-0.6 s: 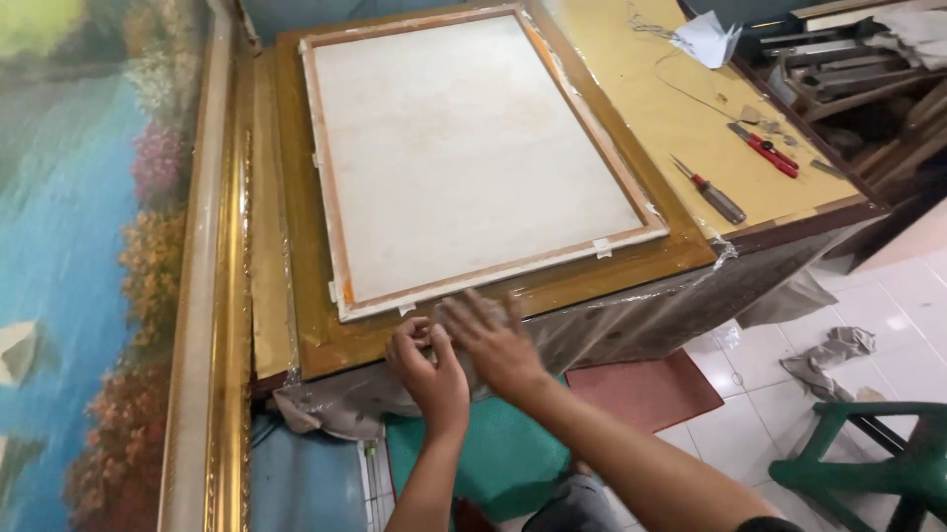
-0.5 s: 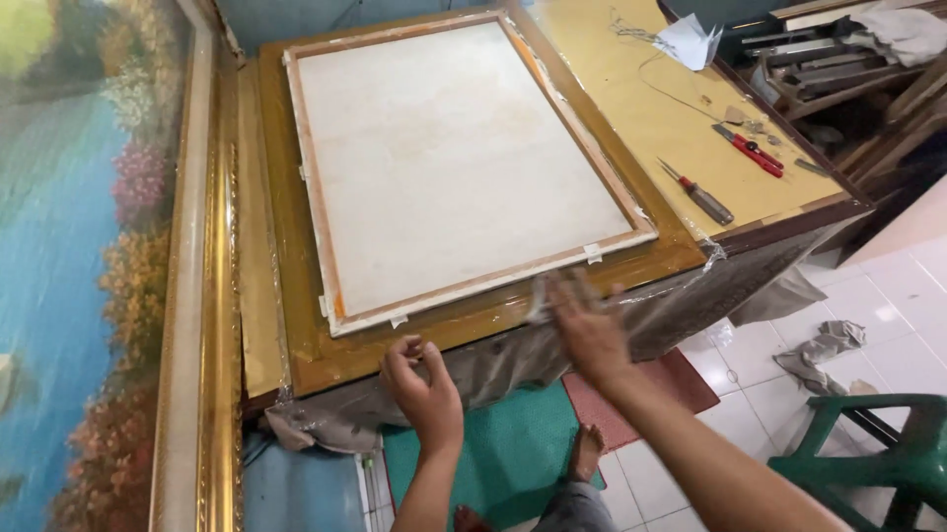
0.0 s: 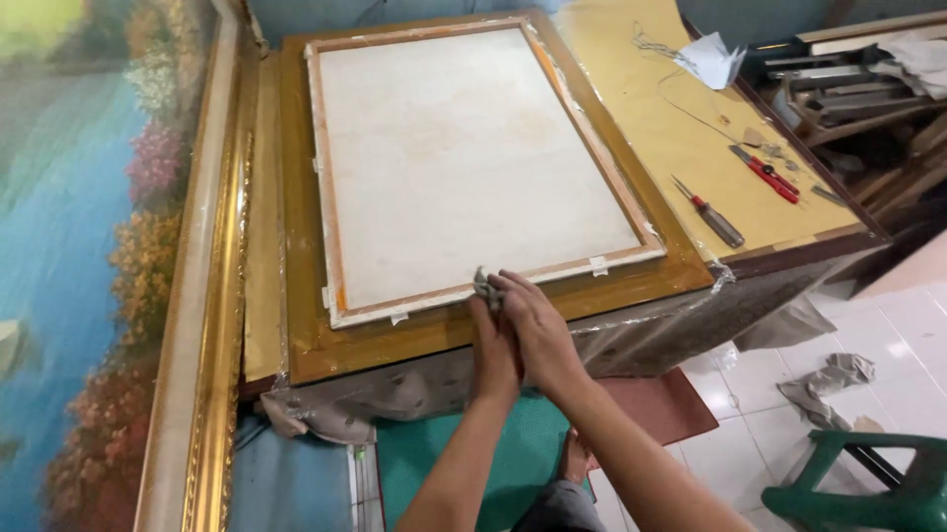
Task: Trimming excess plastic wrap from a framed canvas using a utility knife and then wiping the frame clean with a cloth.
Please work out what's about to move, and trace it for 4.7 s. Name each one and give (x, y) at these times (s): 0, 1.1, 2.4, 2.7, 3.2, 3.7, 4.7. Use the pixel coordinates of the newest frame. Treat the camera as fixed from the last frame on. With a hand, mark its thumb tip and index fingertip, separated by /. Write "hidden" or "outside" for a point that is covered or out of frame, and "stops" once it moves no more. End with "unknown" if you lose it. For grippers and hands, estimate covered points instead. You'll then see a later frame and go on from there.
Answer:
crumpled grey cloth: (488, 288) (421, 324) (658, 182) (623, 116) (637, 148) (565, 20) (481, 6)
left hand: (504, 293)/(511, 286) (326, 357)/(344, 344) (651, 200)/(636, 211) (638, 192)/(621, 215) (591, 113)/(592, 133) (562, 90)/(563, 104) (323, 108)/(291, 102)
right hand: (534, 301)/(529, 266) (439, 342)/(414, 333) (649, 200)/(648, 181) (609, 131)/(614, 116) (626, 171)/(632, 148) (552, 28)/(561, 23) (478, 16)/(469, 15)

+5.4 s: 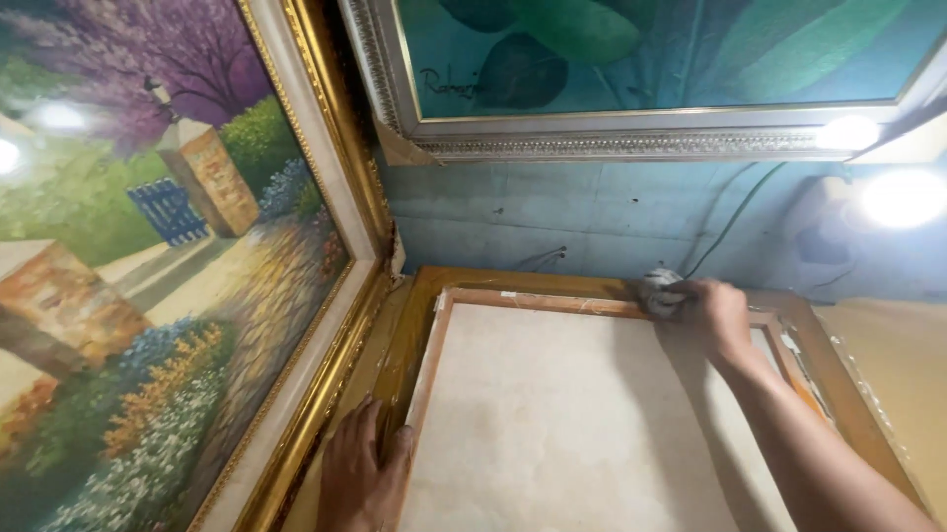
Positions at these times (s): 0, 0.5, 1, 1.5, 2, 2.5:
crumpled grey cloth: (664, 293) (546, 270) (508, 265) (424, 284) (417, 282) (364, 433)
left hand: (402, 429)/(376, 399) (408, 428)/(384, 399) (401, 427)/(376, 391) (372, 431)/(348, 397) (372, 426)/(354, 396) (344, 452)/(320, 409)
right hand: (674, 309)/(670, 288) (511, 283)/(515, 282) (471, 287)/(476, 272) (416, 328)/(409, 319) (409, 274)/(411, 262) (374, 438)/(376, 425)

